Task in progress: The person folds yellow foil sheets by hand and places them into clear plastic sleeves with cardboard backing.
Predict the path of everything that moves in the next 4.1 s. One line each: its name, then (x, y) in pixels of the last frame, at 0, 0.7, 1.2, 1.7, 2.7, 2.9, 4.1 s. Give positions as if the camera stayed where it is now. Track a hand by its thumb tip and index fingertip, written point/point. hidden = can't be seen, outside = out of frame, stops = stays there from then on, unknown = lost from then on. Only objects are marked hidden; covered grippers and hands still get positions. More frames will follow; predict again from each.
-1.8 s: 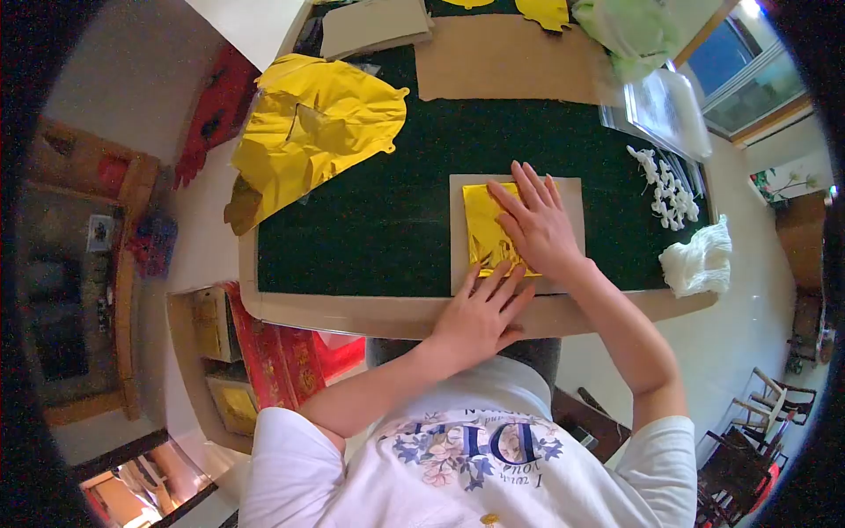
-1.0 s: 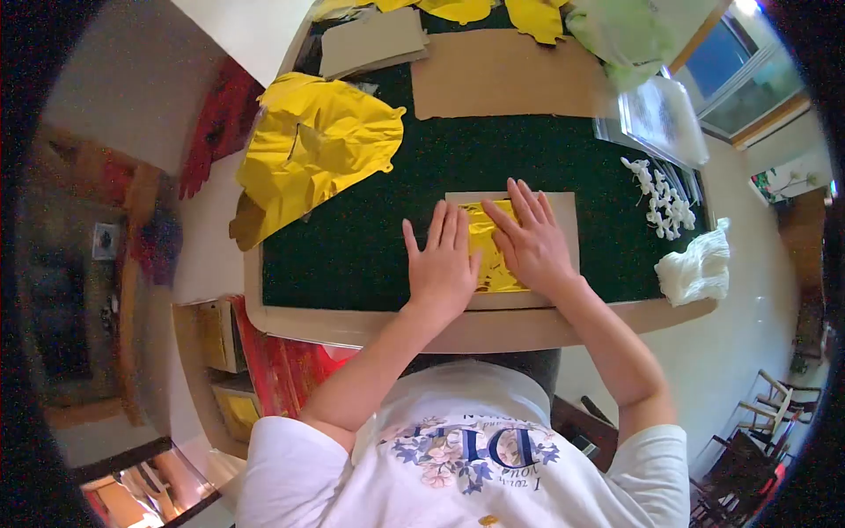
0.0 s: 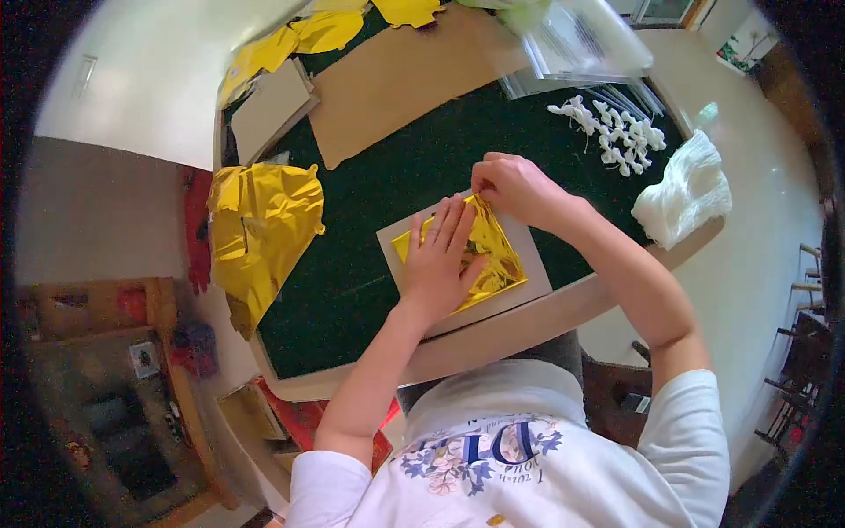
right hand: (485, 192)/(481, 186) (496, 191)/(495, 183) (528, 216)/(500, 210) (525, 216)/(496, 208) (565, 141)/(559, 132) (555, 102)/(559, 94) (491, 230)/(484, 190)

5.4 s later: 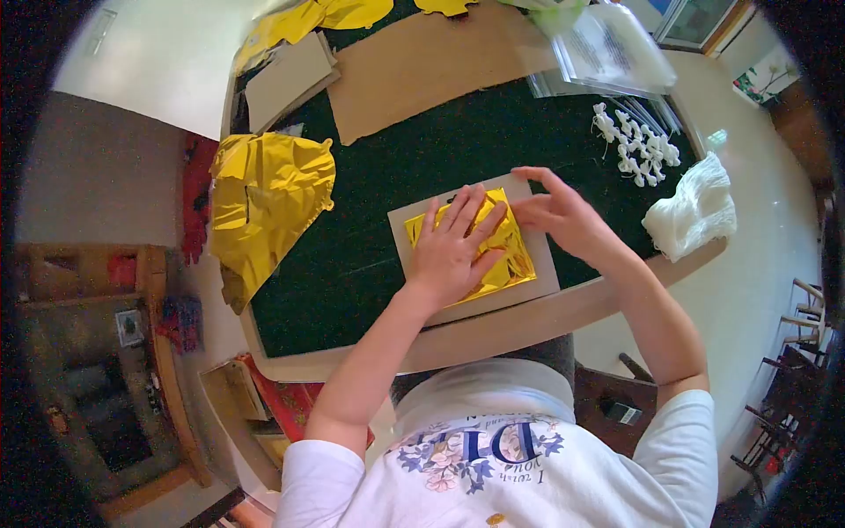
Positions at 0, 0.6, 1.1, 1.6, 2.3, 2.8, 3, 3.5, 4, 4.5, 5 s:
folded yellow foil sheet: (471, 247) (470, 248) (469, 248) (471, 249) (468, 249) (469, 250) (472, 250) (466, 251) (454, 253) stops
left hand: (499, 252)/(502, 206) (499, 253)/(504, 205) (498, 254)/(500, 204) (499, 254)/(497, 204) (500, 254)/(498, 205) (502, 256)/(500, 206) (503, 258)/(501, 208) (495, 257)/(491, 208) (394, 229)/(391, 220) (401, 231)/(395, 217) (399, 226)/(390, 209)
right hand: (524, 210)/(516, 173) (517, 190)/(510, 179) (503, 186)/(506, 178) (507, 179)/(507, 173) (543, 271)/(512, 240) (553, 307)/(531, 274) (562, 308)/(533, 283) (509, 142)/(490, 128) (468, 228)/(451, 200) (466, 240)/(442, 213) (455, 246)/(429, 219)

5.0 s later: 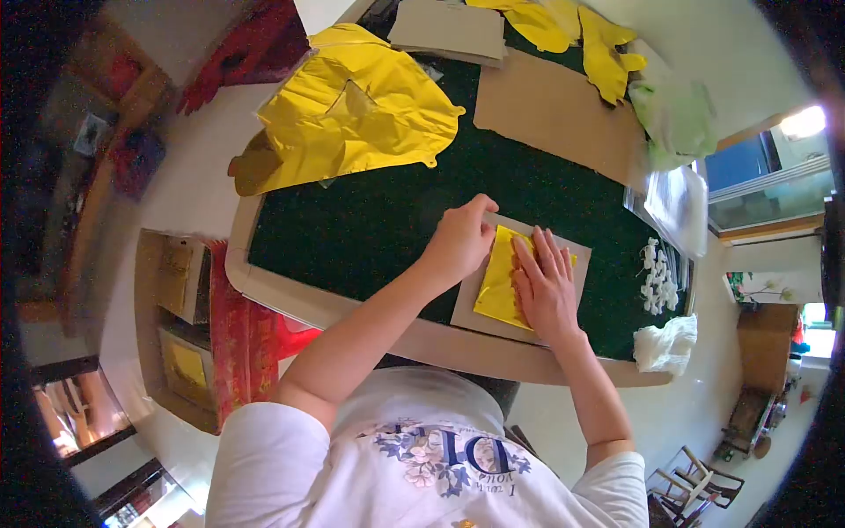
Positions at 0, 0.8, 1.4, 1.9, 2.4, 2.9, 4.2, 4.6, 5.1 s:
left hand: (489, 228)/(489, 209) (495, 231)/(493, 206) (488, 239)/(490, 208) (489, 247)/(496, 210) (488, 264)/(497, 237) (484, 290)/(498, 262) (497, 289)/(501, 232) unknown
right hand: (520, 274)/(519, 241) (512, 277)/(512, 244) (511, 278)/(510, 244) (510, 279)/(509, 246) (510, 278)/(511, 244) (510, 277)/(514, 241) (666, 206)/(671, 207) (664, 210)/(668, 215) (665, 236)/(668, 240)

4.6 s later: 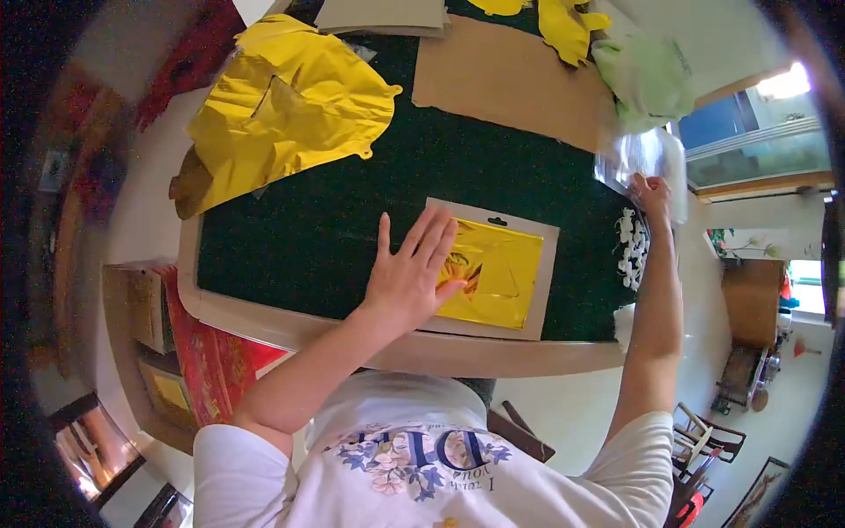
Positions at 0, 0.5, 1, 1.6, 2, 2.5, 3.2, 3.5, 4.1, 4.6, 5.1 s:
clear plastic sleeve: (640, 161) (639, 171) (565, 181) (551, 168) (548, 167) (558, 173) (553, 168) (557, 168) (514, 171) (525, 179) (526, 184)
right hand: (638, 176)/(643, 181) (642, 207)/(645, 211) (576, 227)/(582, 225) (581, 229)/(587, 227) (560, 241)/(573, 230) (574, 234)/(578, 228) (568, 233)/(576, 225) (572, 232)/(576, 224) (550, 237)/(554, 235) (550, 255)/(553, 250) (557, 268)/(559, 264)

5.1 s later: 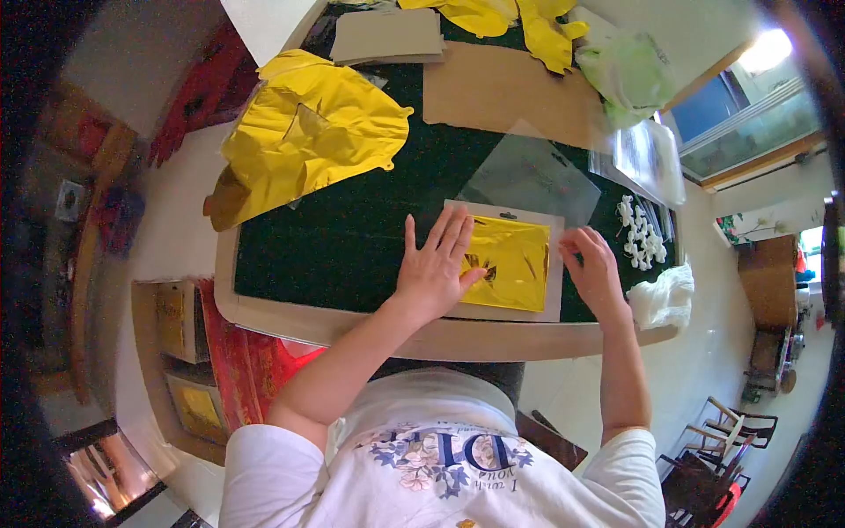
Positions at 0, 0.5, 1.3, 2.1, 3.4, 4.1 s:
clear plastic sleeve: (528, 185) (528, 185) (528, 185) (528, 185) (512, 173) (492, 168)
right hand: (565, 250)/(567, 246) (572, 276)/(577, 269) (541, 295)/(535, 279) (529, 301)/(528, 272) (530, 301)/(526, 271) (525, 296)/(523, 266)

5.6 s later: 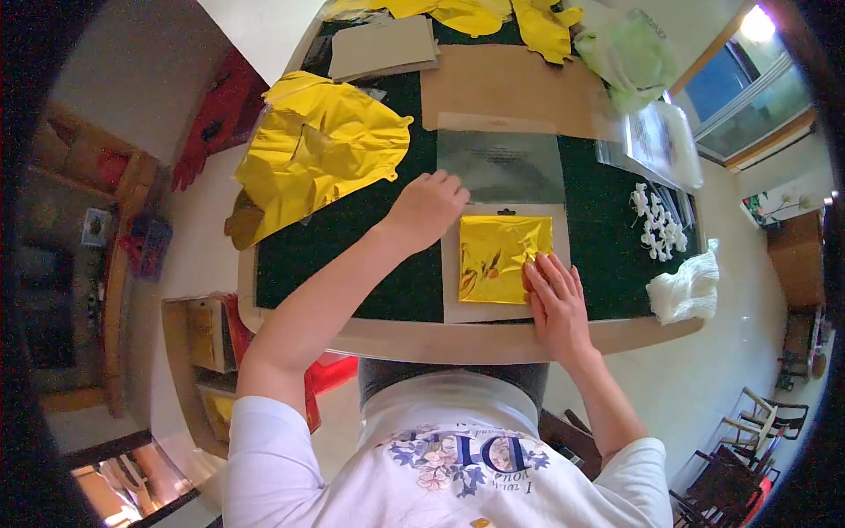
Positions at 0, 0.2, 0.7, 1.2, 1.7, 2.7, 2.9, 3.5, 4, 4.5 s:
folded yellow foil sheet: (506, 259) (506, 259) (506, 260) (506, 260) (508, 252) (493, 274) (492, 281) (498, 291) (498, 270) (496, 270)
cardboard backing card with hang slot: (506, 263) (506, 263) (506, 263) (504, 264) (504, 260) (493, 260) (495, 259) (495, 244) stops
left hand: (449, 207)/(452, 201) (446, 203)/(449, 196) (450, 223)/(453, 211) (450, 241)/(451, 227) (507, 297)/(523, 255) (433, 250)/(440, 249) (431, 259)/(437, 259) (428, 206)/(436, 204) (436, 211)/(439, 184) (454, 215)/(454, 206)

